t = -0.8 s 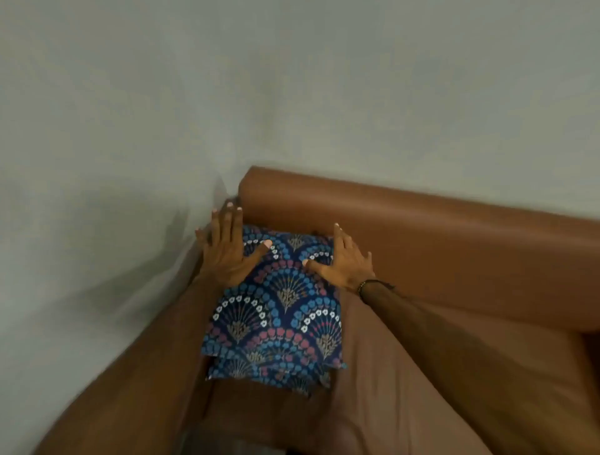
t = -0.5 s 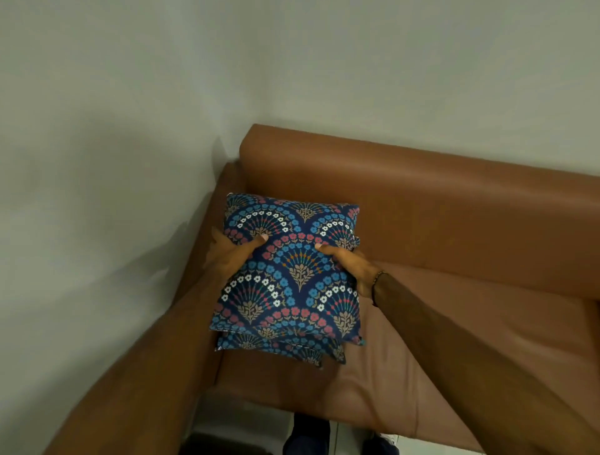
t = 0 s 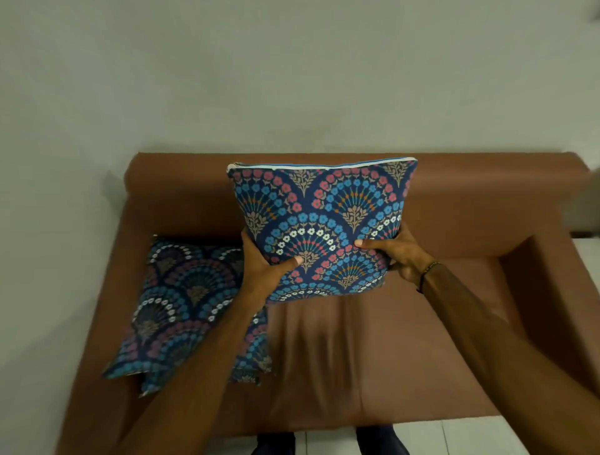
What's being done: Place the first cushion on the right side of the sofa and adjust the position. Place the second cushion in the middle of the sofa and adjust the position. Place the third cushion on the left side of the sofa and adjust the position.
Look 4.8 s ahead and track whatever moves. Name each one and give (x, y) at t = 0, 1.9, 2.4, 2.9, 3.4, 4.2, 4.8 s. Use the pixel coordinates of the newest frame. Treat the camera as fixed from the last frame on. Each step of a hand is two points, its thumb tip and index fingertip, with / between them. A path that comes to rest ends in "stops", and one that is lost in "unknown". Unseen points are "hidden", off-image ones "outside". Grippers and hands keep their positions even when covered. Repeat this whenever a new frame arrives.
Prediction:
blue fan-patterned cushion: (321, 230) (404, 274) stops
blue fan-patterned cushion: (187, 305) (210, 311) (256, 281) (358, 249) (365, 255) stops
blue fan-patterned cushion: (247, 366) (247, 366) (247, 366) (247, 366) (247, 366) (230, 257) (216, 255)
left hand: (302, 261)/(261, 223) (208, 271)/(174, 261) (234, 272)/(211, 260) (338, 267)/(309, 243) (274, 288)/(253, 278) (192, 286)/(155, 261) (209, 286)/(185, 290)
right hand: (356, 249)/(376, 235) (243, 281)/(257, 282) (292, 280)/(298, 265) (391, 269)/(403, 246) (340, 292)/(348, 295) (230, 291)/(250, 262) (245, 289)/(262, 272)

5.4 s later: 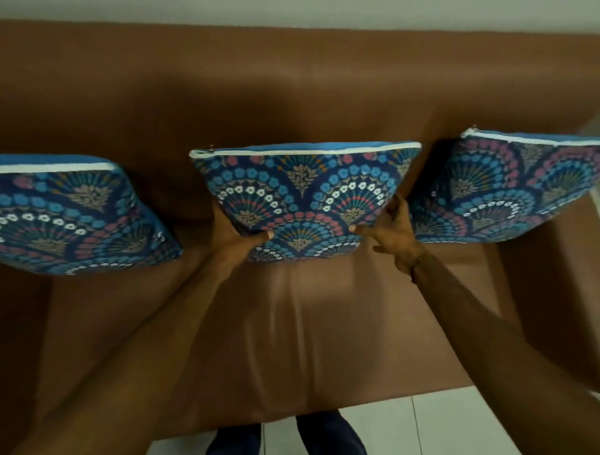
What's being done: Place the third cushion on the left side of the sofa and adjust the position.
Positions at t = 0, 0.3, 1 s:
blue fan-patterned cushion: (502, 190) (502, 190) (557, 185)
blue fan-patterned cushion: (305, 202) (304, 203) (318, 198)
left hand: (272, 234)/(227, 196) (271, 233)/(237, 206) (452, 232)/(427, 200)
right hand: (351, 229)/(381, 199) (345, 234)/(371, 202) (513, 233)/(541, 227)

